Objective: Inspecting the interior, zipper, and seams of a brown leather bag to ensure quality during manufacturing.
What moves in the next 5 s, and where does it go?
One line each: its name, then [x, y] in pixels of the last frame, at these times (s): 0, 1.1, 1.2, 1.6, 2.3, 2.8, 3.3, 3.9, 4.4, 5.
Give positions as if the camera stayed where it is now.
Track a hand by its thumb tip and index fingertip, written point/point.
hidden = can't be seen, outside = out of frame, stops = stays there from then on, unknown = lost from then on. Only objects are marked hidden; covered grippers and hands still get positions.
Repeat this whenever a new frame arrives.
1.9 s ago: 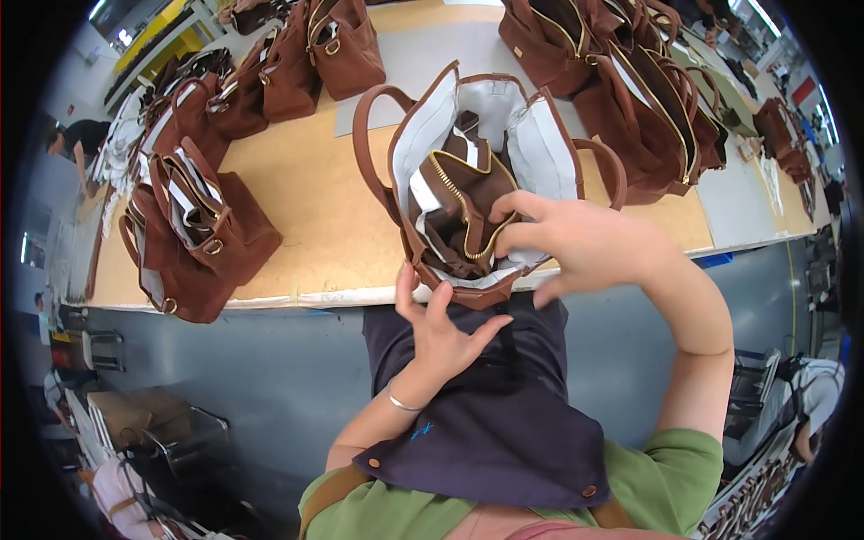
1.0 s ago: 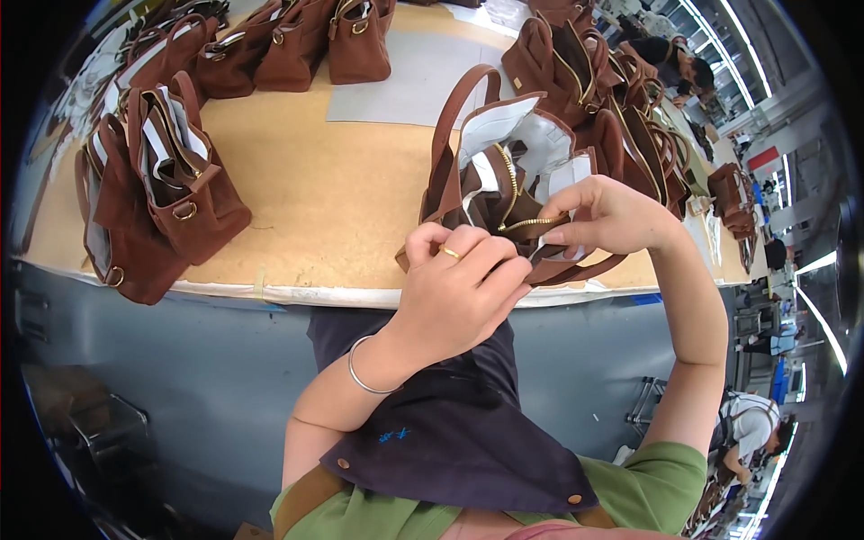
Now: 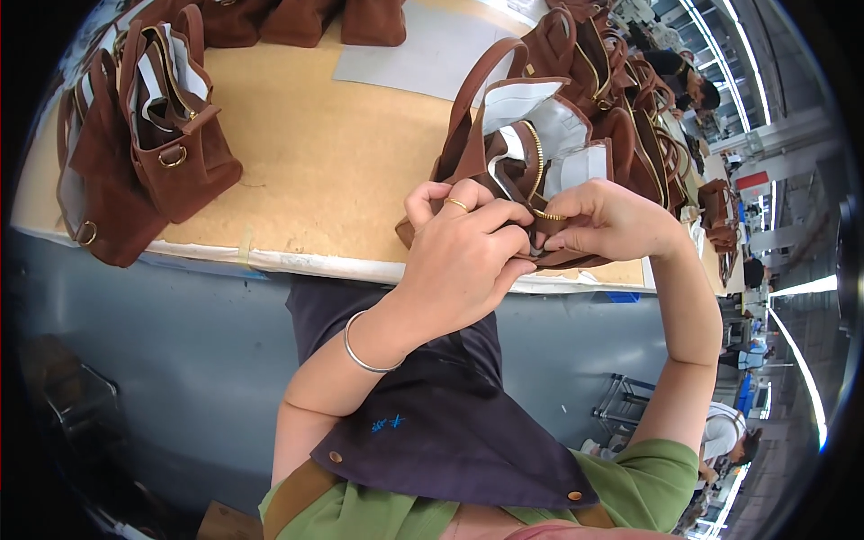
right hand: [553, 250]/[546, 243] [561, 248]/[543, 241] [561, 249]/[543, 242] [564, 256]/[546, 248] [562, 259]/[546, 250] [565, 260]/[553, 249] [548, 269]/[545, 251] [545, 260]/[550, 243] stops

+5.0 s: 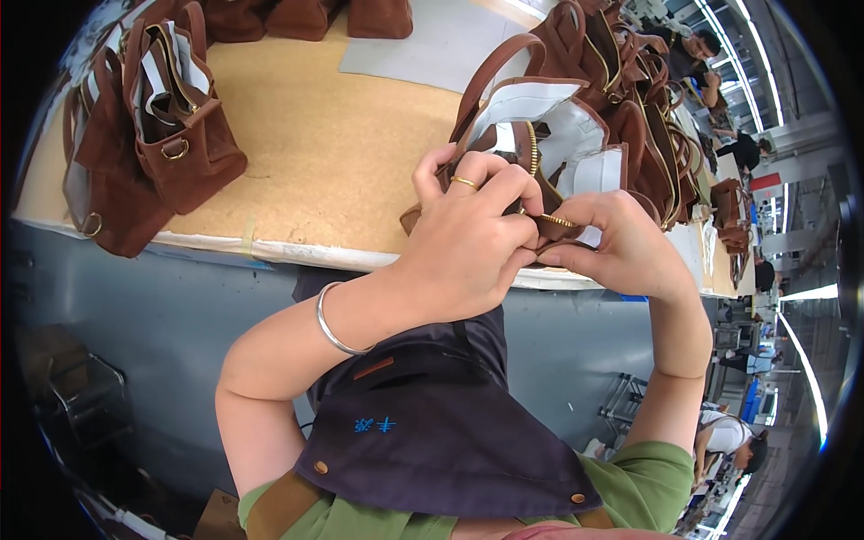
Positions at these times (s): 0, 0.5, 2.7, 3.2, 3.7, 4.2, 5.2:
brown leather bag with gold zipper: [533, 175] [537, 176] [542, 176] [547, 177] [528, 175] [520, 178] [516, 150]
left hand: [518, 256]/[515, 252] [521, 227]/[528, 216] [517, 224]/[525, 219] [520, 240]/[525, 229] [530, 263]/[524, 242] [540, 264]/[529, 259] [464, 186]/[463, 167]

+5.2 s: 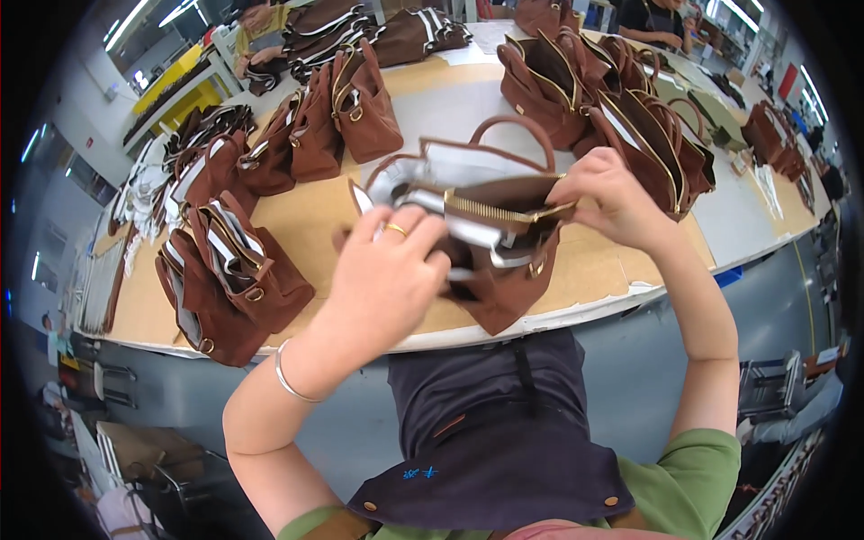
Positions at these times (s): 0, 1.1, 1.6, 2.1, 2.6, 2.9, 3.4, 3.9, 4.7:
left hand: [436, 274]/[428, 261] [477, 303]/[477, 286] [482, 312]/[482, 297] [474, 309]/[474, 298] [477, 299]/[470, 292] [475, 302]/[470, 291] [477, 299]/[471, 290] [476, 296]/[470, 286] [482, 286]/[481, 276]
right hand: [568, 222]/[561, 204] [514, 290]/[511, 287] [503, 273]/[496, 278] [523, 296]/[507, 302] [525, 300]/[510, 303] [526, 296]/[509, 301] [525, 297]/[508, 307] [518, 297]/[516, 308] [521, 272]/[515, 264]

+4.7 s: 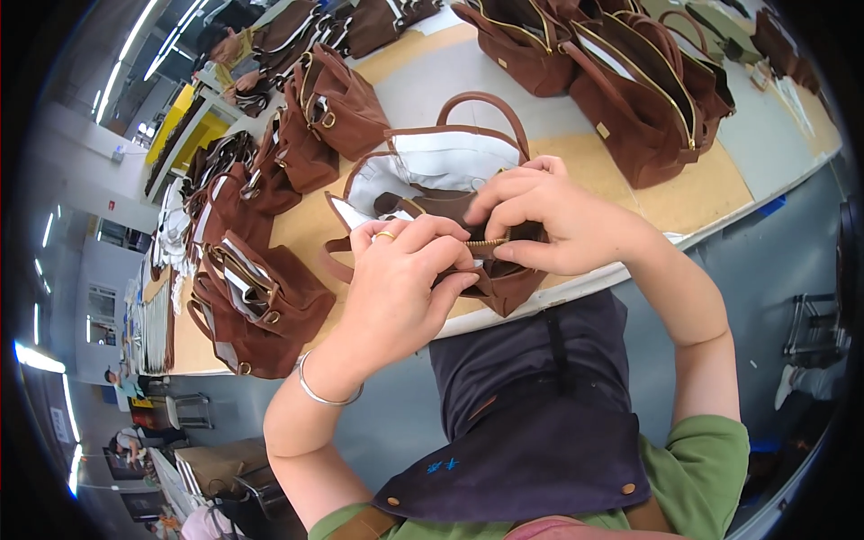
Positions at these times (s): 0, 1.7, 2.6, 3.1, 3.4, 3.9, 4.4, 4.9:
left hand: [463, 278]/[456, 269] [465, 250]/[449, 255] [465, 249]/[446, 249] [466, 255]/[456, 247] [458, 271]/[452, 257] [453, 279]/[445, 268] stops
right hand: [505, 255]/[499, 247] [505, 242]/[499, 240] [498, 245]/[493, 239] [495, 250]/[493, 241] [503, 284]/[514, 257] [470, 296]/[483, 278] [469, 300]/[478, 291] [465, 298]/[476, 287]

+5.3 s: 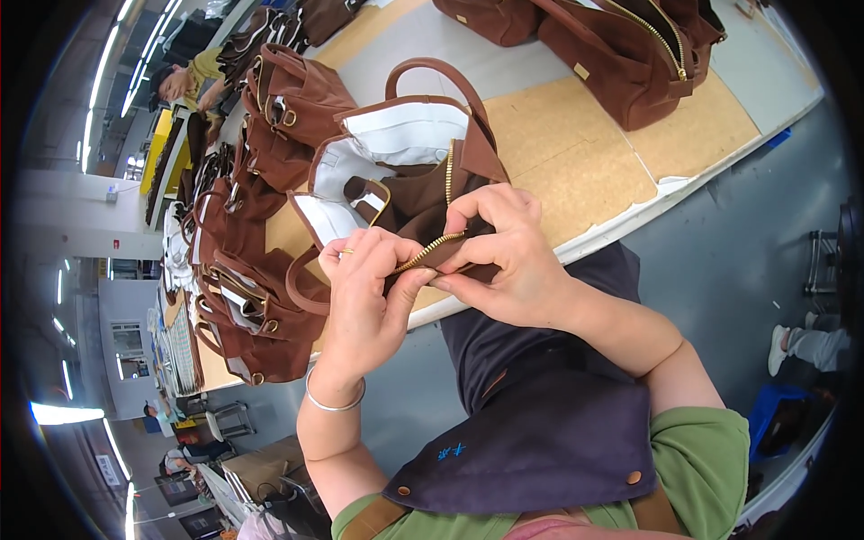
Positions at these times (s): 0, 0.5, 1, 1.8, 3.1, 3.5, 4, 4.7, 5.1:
brown leather bag with gold zipper: [402, 192] [400, 195] [392, 203] [376, 224] [373, 224] [373, 226] [374, 225] [374, 223] [428, 173]
left hand: [430, 273]/[420, 265] [430, 274]/[417, 263] [418, 270]/[399, 262] [430, 316]/[416, 294] [405, 284]/[398, 279] [408, 285]/[400, 276] [412, 288]/[406, 285] [370, 290]/[356, 277] [326, 240]/[315, 219]
right hand: [442, 288]/[445, 274] [438, 284]/[450, 271] [487, 280]/[478, 255] [471, 272]/[444, 256] [443, 260]/[427, 255] [446, 261]/[434, 263] [442, 259]/[439, 265] [432, 275]/[440, 264] [537, 158]/[511, 117]

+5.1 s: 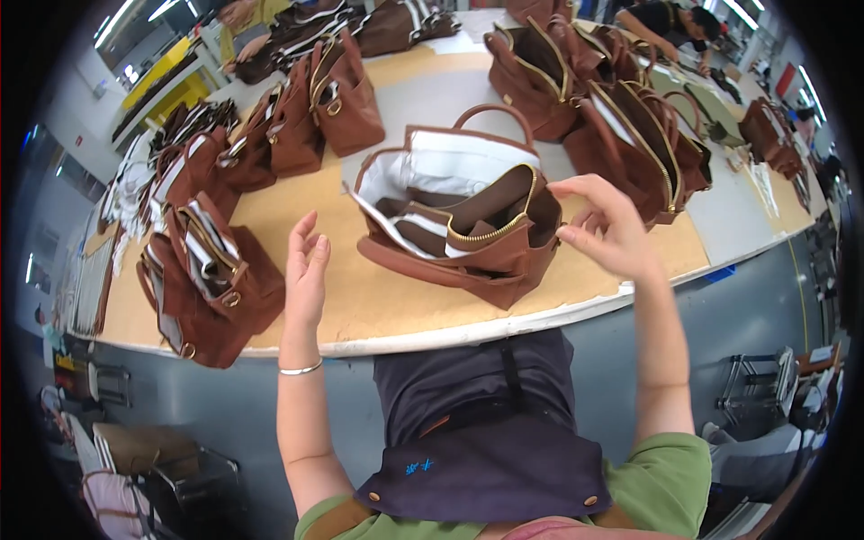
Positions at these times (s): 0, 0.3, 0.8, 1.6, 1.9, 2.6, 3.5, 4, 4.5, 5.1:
brown leather bag with gold zipper: [462, 216] [446, 223] [497, 230] [468, 227] [440, 235] [435, 242] stops
left hand: [324, 238]/[315, 213] [349, 218]/[372, 208] [483, 357]/[460, 315] [505, 324]/[505, 306] [450, 307]/[450, 300] [459, 319]/[444, 310] [458, 329]/[443, 312] [451, 315]/[436, 313] [450, 310]/[439, 309] [451, 303]/[437, 303]
right hand: [556, 237]/[548, 199] [498, 313]/[547, 240] [575, 182]/[572, 167] [507, 258]/[501, 257] [482, 263]/[486, 255] [477, 289]/[473, 276] [486, 289]/[478, 278] [475, 297]/[463, 291] [478, 280]/[459, 289] [486, 276]/[462, 284]

